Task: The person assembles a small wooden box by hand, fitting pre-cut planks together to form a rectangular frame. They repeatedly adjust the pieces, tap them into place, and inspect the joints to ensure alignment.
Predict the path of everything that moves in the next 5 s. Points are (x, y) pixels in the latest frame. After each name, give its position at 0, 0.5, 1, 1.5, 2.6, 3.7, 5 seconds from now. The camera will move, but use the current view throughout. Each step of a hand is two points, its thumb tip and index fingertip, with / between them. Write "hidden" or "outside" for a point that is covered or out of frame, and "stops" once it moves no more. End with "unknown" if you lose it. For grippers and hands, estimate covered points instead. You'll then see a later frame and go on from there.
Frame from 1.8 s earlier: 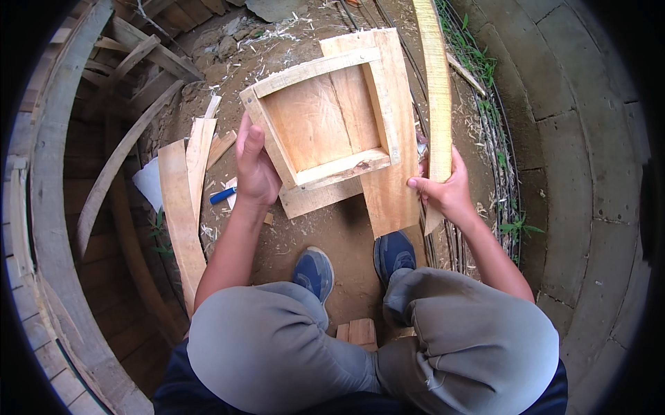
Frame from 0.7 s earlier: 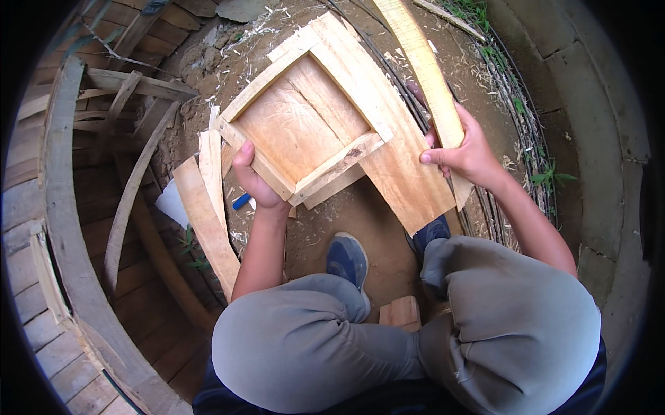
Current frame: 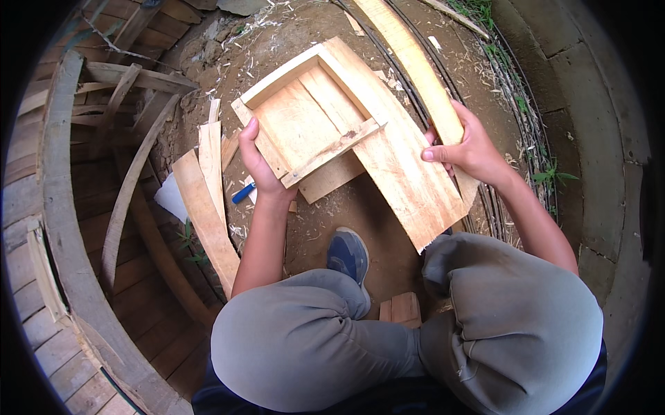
small square wooden box frame: (306, 116) (306, 113) (315, 114) (324, 110) (301, 124) (302, 131) (282, 136)
wide thin wooden plank: (390, 143) (385, 132) (376, 123) (404, 128) (404, 128) (406, 130) (365, 117)
long narrow wooden stick: (426, 79) (429, 77) (402, 50) (458, 15) (429, 111) (463, 118) (463, 118)
left hand: (249, 120)/(278, 98) (262, 115)/(285, 101) (266, 107)/(280, 126) (275, 97)/(292, 114) (255, 115)/(278, 116) (258, 121)/(282, 117) (238, 129)/(263, 123)
right hand: (422, 154)/(425, 108) (421, 153)/(427, 107) (446, 118)/(458, 113) (491, 99)/(497, 107) (424, 168)/(454, 143) (435, 176)/(446, 158) (404, 146)/(404, 131)

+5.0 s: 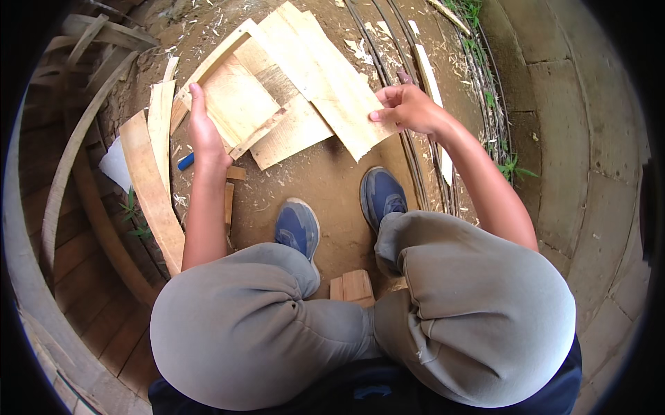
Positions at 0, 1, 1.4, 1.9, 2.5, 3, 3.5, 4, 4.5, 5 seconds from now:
small square wooden box frame: (241, 93) (285, 100) (286, 99) (290, 99) (293, 104) (292, 101) (276, 80) (291, 83) (297, 82) (297, 80)
wide thin wooden plank: (332, 83) (322, 43) (323, 44) (327, 45) (330, 43) (330, 39) (314, 29) (319, 41) (318, 42) (317, 36)
left hand: (195, 81)/(223, 79) (240, 72)/(270, 88) (242, 72)/(272, 87) (245, 69)/(270, 80) (252, 75)/(270, 84) (243, 75)/(266, 85) (232, 61)/(224, 77) (252, 72)/(234, 78) (289, 74)/(253, 57) (299, 83)/(257, 55)
right hand: (370, 117)/(371, 103) (360, 89)/(354, 79) (362, 92)/(357, 80) (365, 93)/(356, 85) (368, 101)/(361, 100) (365, 101)/(357, 97) (339, 72)/(340, 59) (348, 71)/(350, 61) (348, 79)/(353, 67) (358, 61)/(374, 49)

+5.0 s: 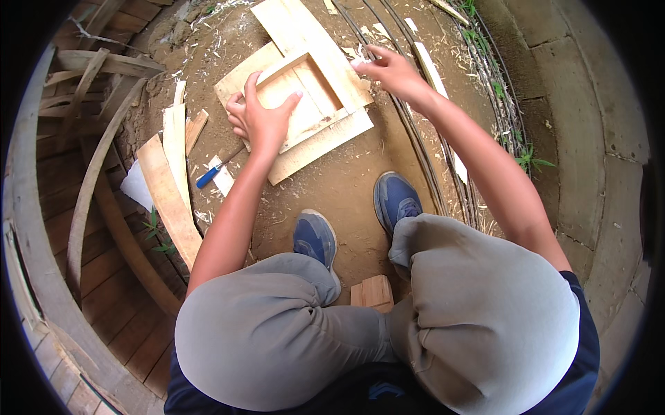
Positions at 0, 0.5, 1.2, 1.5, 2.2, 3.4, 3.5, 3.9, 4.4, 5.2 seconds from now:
long narrow wooden stick: (442, 93) (442, 93) (440, 101) (449, 99) (381, 91) (345, 84) (356, 43) (376, 76) (388, 55) (354, 91)
left hand: (301, 98)/(256, 75) (272, 84)/(260, 76) (294, 86)/(259, 67) (325, 110)/(266, 65) (317, 134)/(266, 65) stops
right hand: (355, 68)/(371, 53) (450, 162)/(467, 144) (450, 158)/(462, 139) (463, 142)/(473, 135) (409, 155)/(410, 145) (416, 130)/(421, 111) (428, 109)/(432, 98) (438, 127)/(447, 124) (435, 130)/(439, 119) (417, 144)/(428, 138)

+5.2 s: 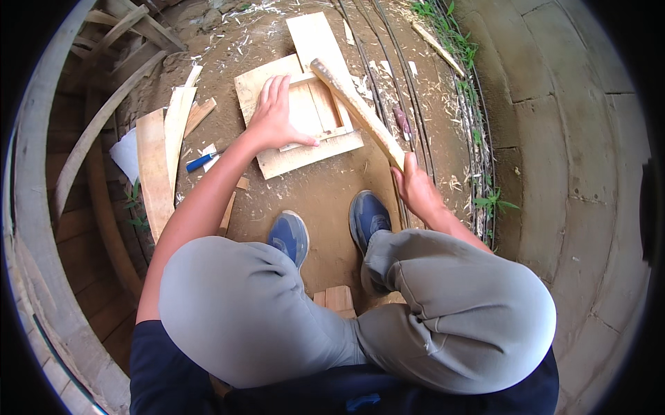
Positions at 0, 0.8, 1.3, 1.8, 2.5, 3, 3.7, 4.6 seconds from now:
small square wooden box frame: hidden (307, 111) (307, 110) (300, 116) (302, 114) (291, 96) hidden outside
wide thin wooden plank: (325, 68) (325, 68) (325, 68) (325, 68) (325, 74) (328, 45) hidden outside
long narrow wooden stick: (361, 112) (379, 146) (398, 119) (409, 131) (417, 161) stops
right hand: (396, 170)/(407, 167) (415, 204)/(423, 194) (414, 192)/(425, 179) (409, 179)/(417, 178) (347, 108)/(353, 114) (348, 90)/(352, 91) unknown

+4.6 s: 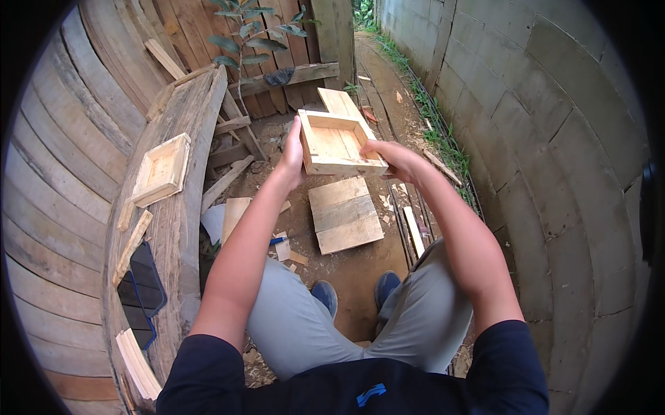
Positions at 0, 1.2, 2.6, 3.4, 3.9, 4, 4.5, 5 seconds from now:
small square wooden box frame: (339, 143) (324, 150) (327, 163) (321, 163) stops
wide thin wooden plank: (348, 114) (341, 91) (349, 137) (344, 124) (345, 114) stops
left hand: (299, 115)/(325, 127) (277, 124)/(308, 122) (309, 159)/(307, 163) (315, 168)/(307, 154) (312, 163)/(296, 147) (313, 162)/(294, 145) (312, 157)/(293, 142) (309, 154)/(296, 144)
right hand: (363, 151)/(364, 157) (337, 136)/(372, 121) (344, 157)/(365, 162) (341, 166)/(358, 156) (338, 163)/(362, 148) stops

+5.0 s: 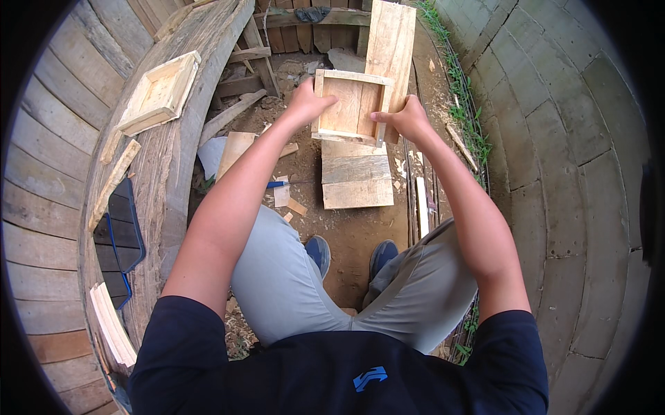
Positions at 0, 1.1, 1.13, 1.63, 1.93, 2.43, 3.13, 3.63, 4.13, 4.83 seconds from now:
small square wooden box frame: (350, 107) (351, 107) (351, 107) (352, 107) (352, 107) (369, 100) (363, 96) (354, 103) (359, 97) (373, 84)
wide thin wooden plank: (389, 64) (386, 69) (386, 69) (386, 69) (387, 69) (405, 52) (403, 49) (388, 68) (399, 51) (449, 64)
right hand: (371, 117)/(398, 105) (374, 117)/(399, 107) (374, 117)/(399, 107) (374, 118)/(398, 108) (375, 117)/(399, 107) (385, 93)/(416, 90) (384, 87)/(430, 80) (379, 98)/(407, 98) (383, 97)/(408, 88) (394, 94)/(421, 69)

